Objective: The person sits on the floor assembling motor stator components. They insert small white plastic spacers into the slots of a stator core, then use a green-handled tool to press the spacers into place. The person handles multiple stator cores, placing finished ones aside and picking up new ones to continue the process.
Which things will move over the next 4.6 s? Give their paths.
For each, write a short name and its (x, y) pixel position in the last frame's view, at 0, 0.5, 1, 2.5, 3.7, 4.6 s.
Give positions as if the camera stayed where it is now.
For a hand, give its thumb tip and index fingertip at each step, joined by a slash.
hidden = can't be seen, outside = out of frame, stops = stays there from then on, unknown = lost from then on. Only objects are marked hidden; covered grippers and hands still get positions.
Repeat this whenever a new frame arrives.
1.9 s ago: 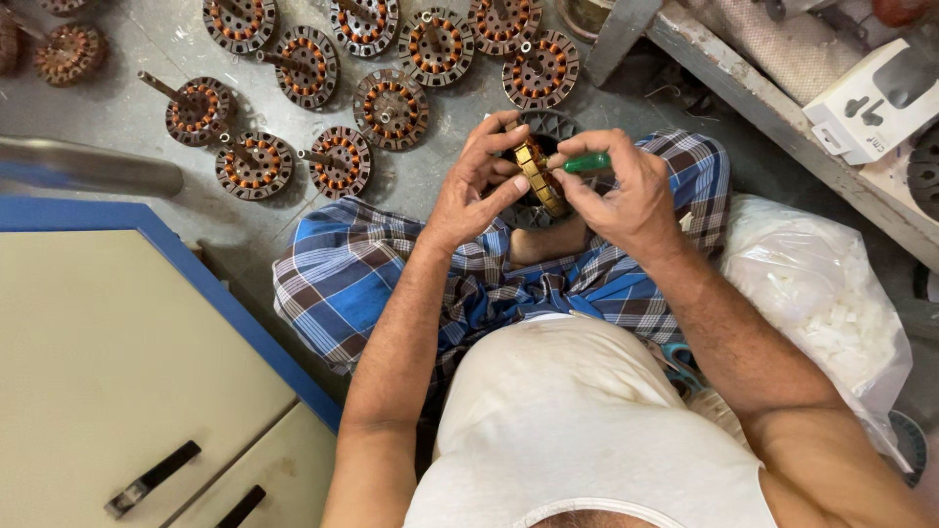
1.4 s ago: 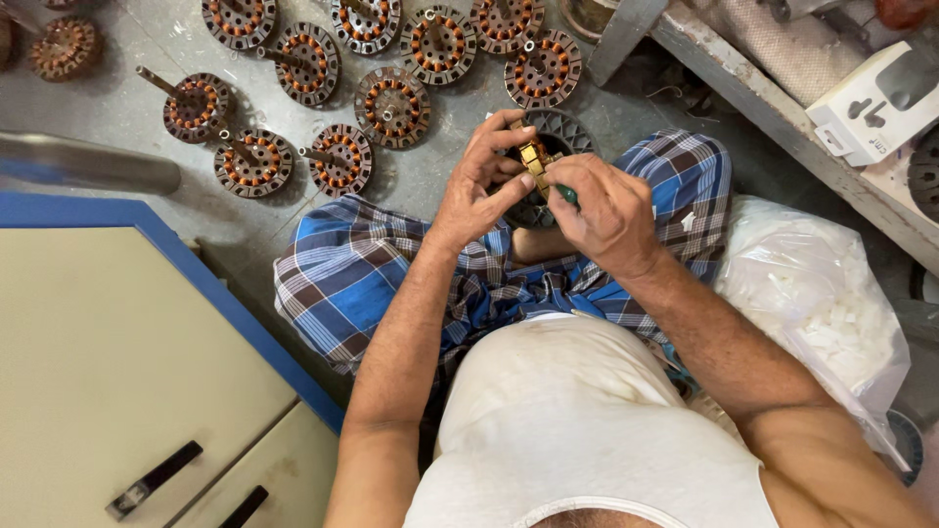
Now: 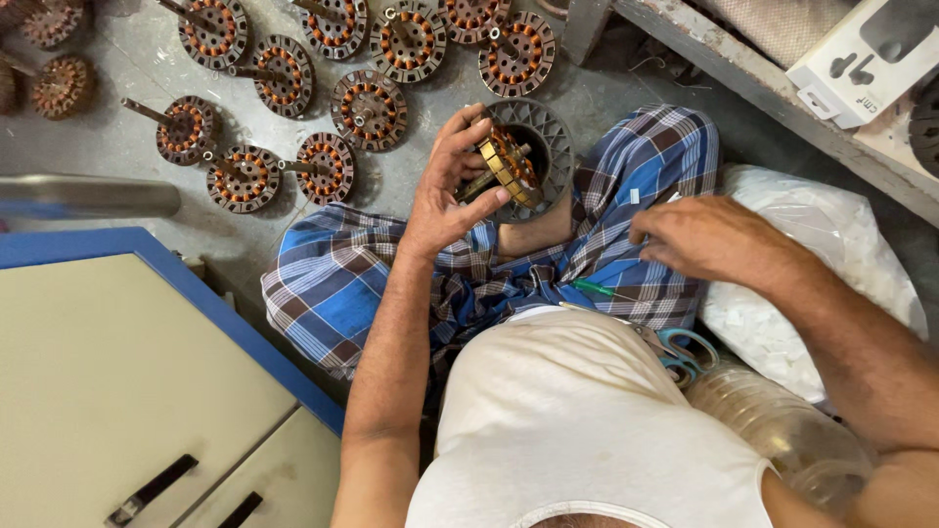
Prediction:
small white plastic spacer: (676, 203) (676, 203) (690, 204) (554, 224) (534, 163) hidden
left hand: (508, 197)/(488, 126) (512, 188)/(495, 122) (513, 188)/(474, 129) (537, 235)/(531, 224) (520, 182)/(495, 117) (511, 172)/(495, 121)
right hand: (648, 261)/(639, 241) (691, 207)/(691, 190) (692, 222)/(689, 190) (561, 227)/(557, 213) (542, 173)/(544, 164) (540, 173)/(537, 160)

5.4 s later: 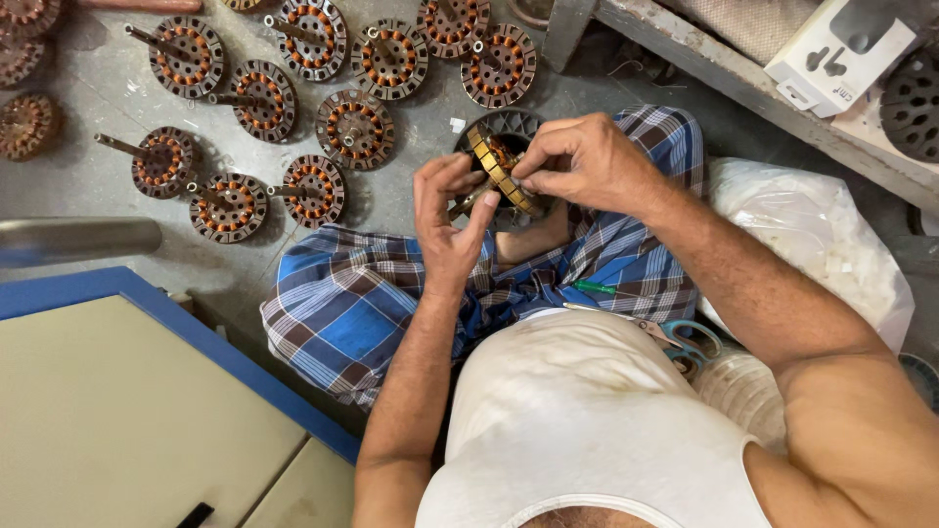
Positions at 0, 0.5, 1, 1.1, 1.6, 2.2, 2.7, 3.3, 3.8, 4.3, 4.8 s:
left hand: (498, 194)/(473, 161) (503, 198)/(489, 185) (505, 199)/(496, 191) (505, 199)/(496, 191) (505, 192)/(499, 182) (506, 191)/(503, 177) (521, 211)/(471, 136) (544, 220)/(476, 127) (519, 213)/(481, 136) (504, 199)/(478, 138) (503, 201)/(479, 143)
right hand: (529, 183)/(521, 172) (529, 180)/(520, 166) (525, 179)/(517, 173) (525, 180)/(518, 175) (532, 179)/(527, 169) (544, 166)/(540, 149) (651, 220)/(661, 205) (654, 215)/(659, 196) (676, 209)/(668, 192) (564, 187)/(554, 174) (519, 181)/(519, 175)

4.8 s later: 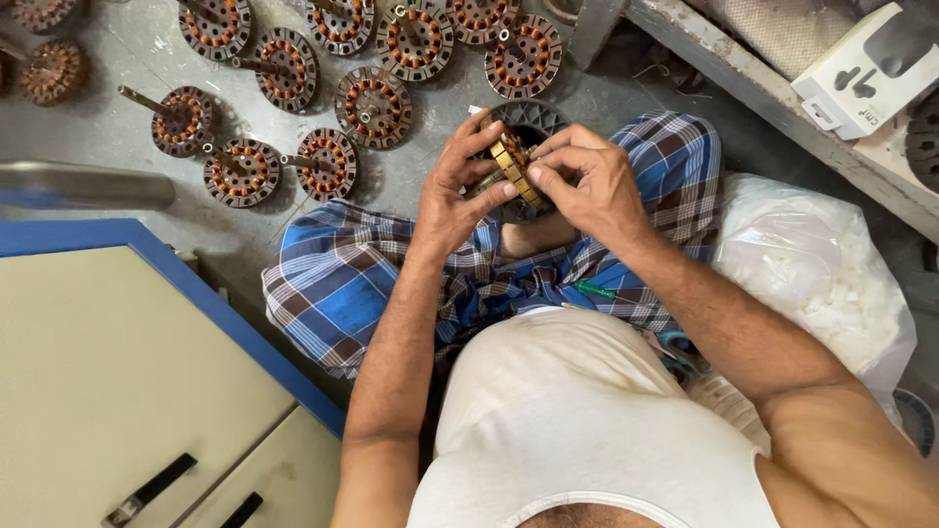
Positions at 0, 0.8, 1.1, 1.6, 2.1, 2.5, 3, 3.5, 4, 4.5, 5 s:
small white plastic spacer: (528, 166) hidden hidden (554, 214) (552, 226) (550, 201) (547, 170) (542, 169) (537, 168) (533, 172) hidden
left hand: (516, 191)/(498, 129) (511, 181)/(501, 131) (505, 177)/(491, 130) (541, 219)/(546, 212) (547, 233)/(548, 228) (560, 246)/(551, 240) (514, 182)/(488, 122) (518, 185)/(493, 119) (520, 184)/(493, 120) (515, 181)/(494, 123) (518, 175)/(496, 119)
right hand: (534, 171)/(535, 166) (527, 156)/(537, 159) (548, 165)/(545, 158) (566, 219)/(561, 201) (568, 236)/(558, 221) (575, 238)/(573, 225) (555, 177)/(555, 165) (549, 179)/(550, 169) (546, 177)/(549, 169) (545, 182)/(542, 170) (541, 172)/(536, 159)

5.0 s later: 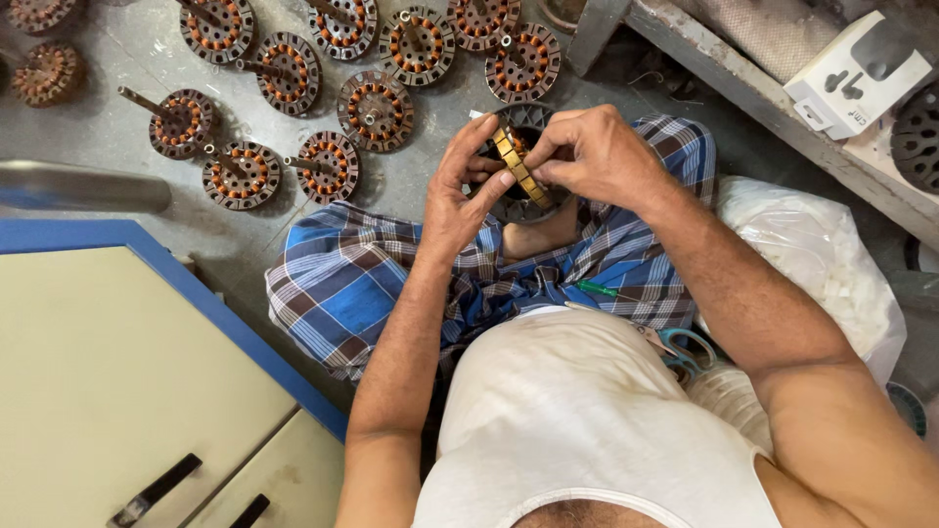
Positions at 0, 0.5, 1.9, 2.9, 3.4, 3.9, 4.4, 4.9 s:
small white plastic spacer: hidden hidden (638, 213) (655, 200) (620, 229) (603, 264) (602, 251) (578, 198)
left hand: (514, 177)/(493, 122) (516, 185)/(496, 163) (522, 169)/(515, 154) (506, 179)/(479, 130) (557, 230)/(552, 213) (588, 257)/(584, 248) (590, 245)/(581, 236) (557, 197)/(500, 80)
right hand: (537, 173)/(532, 161) (535, 175)/(530, 160) (545, 143)/(554, 125) (656, 219)/(661, 193) (630, 223)/(626, 206) (607, 248)/(605, 234) (607, 239)/(601, 219) (587, 199)/(583, 179)

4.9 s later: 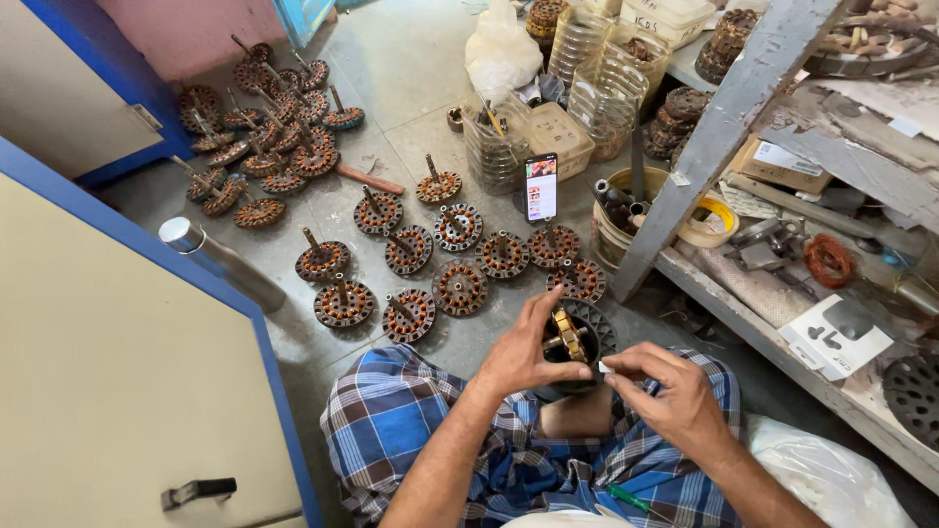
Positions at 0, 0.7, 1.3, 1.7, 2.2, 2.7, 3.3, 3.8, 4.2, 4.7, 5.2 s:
gold-rimmed stator core with copper windings and shaft: (568, 334) (576, 346) (565, 344) (563, 341) (560, 346) (562, 352) (562, 351) (563, 351) (562, 347) (563, 347) (569, 355)
small white plastic spacer: (605, 367) (595, 354) (584, 349) (583, 344) (575, 345) hidden hidden hidden hidden hidden (583, 344)
left hand: (589, 376)/(556, 285) (592, 384)/(568, 294) (561, 361)/(556, 311) (560, 362)/(554, 311) (552, 357)/(552, 318) (553, 360)/(552, 321) stops
right hand: (613, 381)/(611, 364) (605, 362)/(605, 345) (586, 363)/(586, 353) (583, 356)/(586, 351) (582, 363)/(579, 352) (580, 361)/(577, 350) (583, 364)/(582, 357) (582, 359)/(582, 355) (582, 363)/(581, 355) (583, 363)/(582, 357) (589, 355)/(583, 344)

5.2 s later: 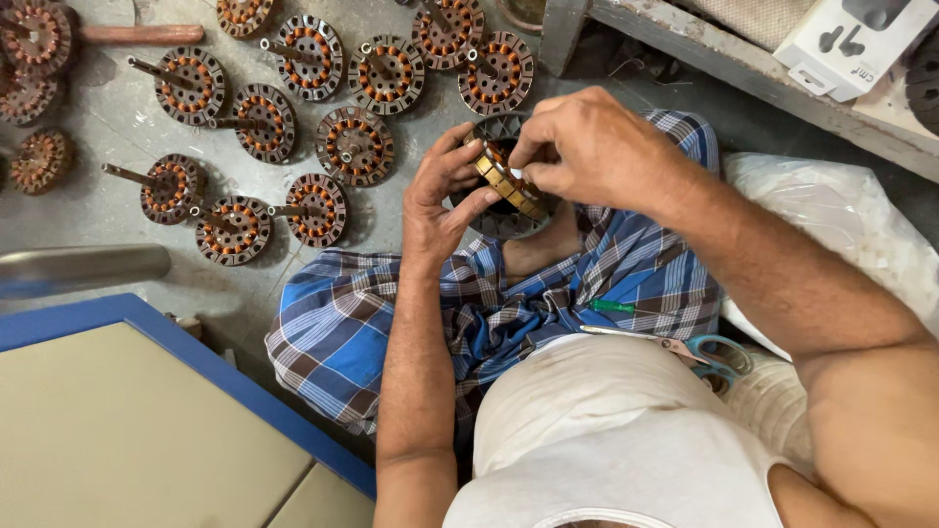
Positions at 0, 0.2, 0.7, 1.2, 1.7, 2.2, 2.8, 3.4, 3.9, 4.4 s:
left hand: (500, 194)/(478, 147) (501, 195)/(478, 147) (500, 196)/(477, 145) (499, 194)/(478, 149) (501, 195)/(477, 146) (511, 205)/(479, 146) (506, 202)/(476, 138) (502, 200)/(471, 132) (501, 202)/(483, 184) (497, 198)/(485, 180)
right hand: (532, 173)/(521, 160) (531, 172)/(512, 164) (526, 173)/(520, 169) (513, 184)/(504, 149) (522, 170)/(519, 163) (525, 180)/(516, 171) (523, 186)/(514, 178) (525, 183)/(513, 168) stops

